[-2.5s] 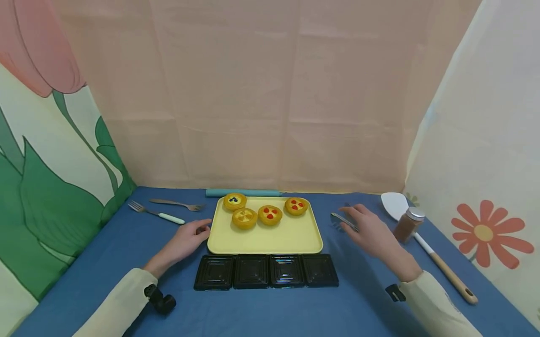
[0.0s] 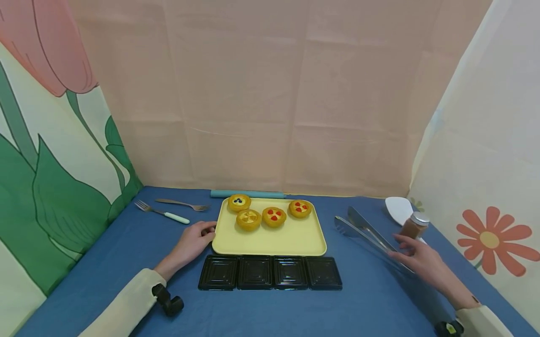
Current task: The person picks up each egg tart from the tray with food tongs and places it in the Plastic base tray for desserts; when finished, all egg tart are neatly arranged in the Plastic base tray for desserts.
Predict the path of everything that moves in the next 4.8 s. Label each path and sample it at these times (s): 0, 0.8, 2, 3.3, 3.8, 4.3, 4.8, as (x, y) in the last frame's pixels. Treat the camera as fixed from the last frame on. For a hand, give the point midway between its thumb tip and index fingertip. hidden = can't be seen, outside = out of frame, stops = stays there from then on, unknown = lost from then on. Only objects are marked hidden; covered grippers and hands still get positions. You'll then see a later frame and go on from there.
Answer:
metal food tongs: (370, 237) (369, 235) (351, 220) (327, 215) (327, 216) (329, 214) (342, 222)
egg tart with red topping: (300, 209) (300, 209) (300, 209) (300, 209) (300, 209) (301, 206) (310, 213)
right hand: (386, 245) (373, 241) (352, 224) (330, 218) (329, 220) (332, 219) (348, 230)

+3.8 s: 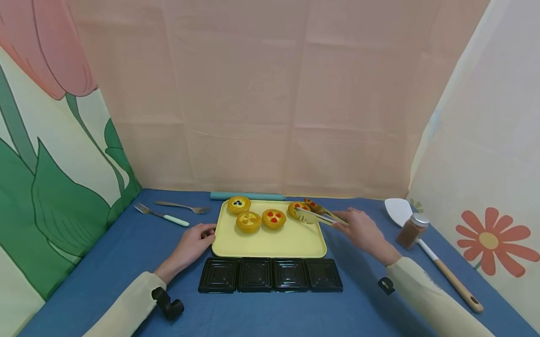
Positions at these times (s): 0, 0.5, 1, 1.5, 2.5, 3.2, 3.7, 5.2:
metal food tongs: (327, 217) (329, 215) (342, 224) (355, 245) (367, 278) (367, 281) (366, 256) (303, 220)
egg tart with red topping: (300, 211) (301, 208) (310, 215) (317, 230) (324, 264) (324, 268) stops
right hand: (329, 221) (332, 221) (348, 231) (362, 253) (378, 291) (379, 292) (375, 266) (309, 225)

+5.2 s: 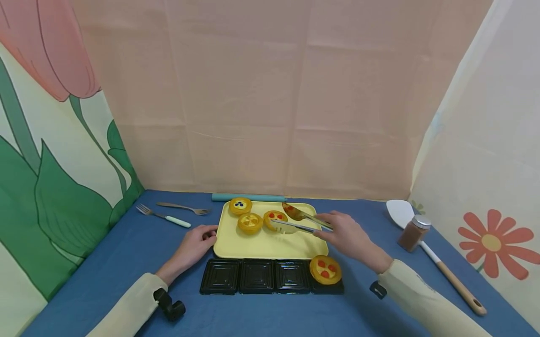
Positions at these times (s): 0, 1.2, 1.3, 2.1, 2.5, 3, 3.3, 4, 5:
metal food tongs: (305, 221) (301, 223) (301, 222) (303, 218) (307, 226) (317, 241) (323, 252) (326, 268) (328, 273)
egg tart with red topping: (275, 220) (275, 221) (275, 221) (276, 217) (279, 222) (286, 235) (290, 246) (291, 263) (291, 268)
right hand: (310, 227) (306, 229) (306, 229) (309, 227) (315, 234) (328, 250) (334, 261) (337, 278) (338, 282)

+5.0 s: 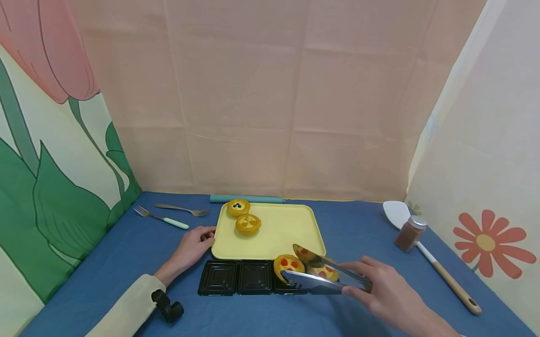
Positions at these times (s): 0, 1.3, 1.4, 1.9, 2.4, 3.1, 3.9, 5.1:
metal food tongs: (326, 272) (303, 240) (301, 239) (286, 231) (279, 226) (270, 222) (268, 221) (274, 224)
right hand: (335, 282) (310, 251) (308, 249) (294, 238) (285, 232) (276, 227) (275, 228) (283, 231)

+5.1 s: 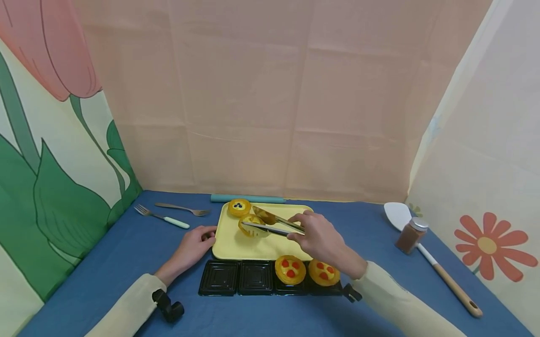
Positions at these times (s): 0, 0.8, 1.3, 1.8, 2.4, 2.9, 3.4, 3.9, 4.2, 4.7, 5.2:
metal food tongs: (275, 225) (281, 244) (287, 259) (287, 266) (287, 266) (291, 259) (290, 241) (283, 222) (278, 219) (269, 215) (262, 209)
egg tart with yellow topping: (251, 225) (253, 244) (257, 259) (256, 268) stops
right hand: (284, 232) (295, 254) (301, 268) (300, 275) (301, 274) (304, 267) (302, 251) (293, 232) (286, 226) (275, 220) (269, 213)

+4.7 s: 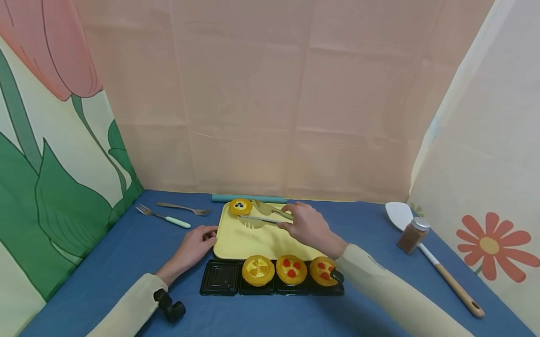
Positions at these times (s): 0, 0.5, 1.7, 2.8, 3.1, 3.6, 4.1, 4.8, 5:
metal food tongs: (270, 215) (264, 209) (259, 207) (261, 207) (262, 211) (262, 218) (263, 227) (262, 245) (260, 251)
egg tart with blueberries: (240, 207) (240, 207) (240, 207) (240, 207) (240, 211) (238, 217) (237, 225) (227, 244) (224, 250)
right hand: (276, 220) (270, 213) (264, 212) (267, 213) (270, 218) (273, 226) (276, 235) (275, 254) (273, 259)

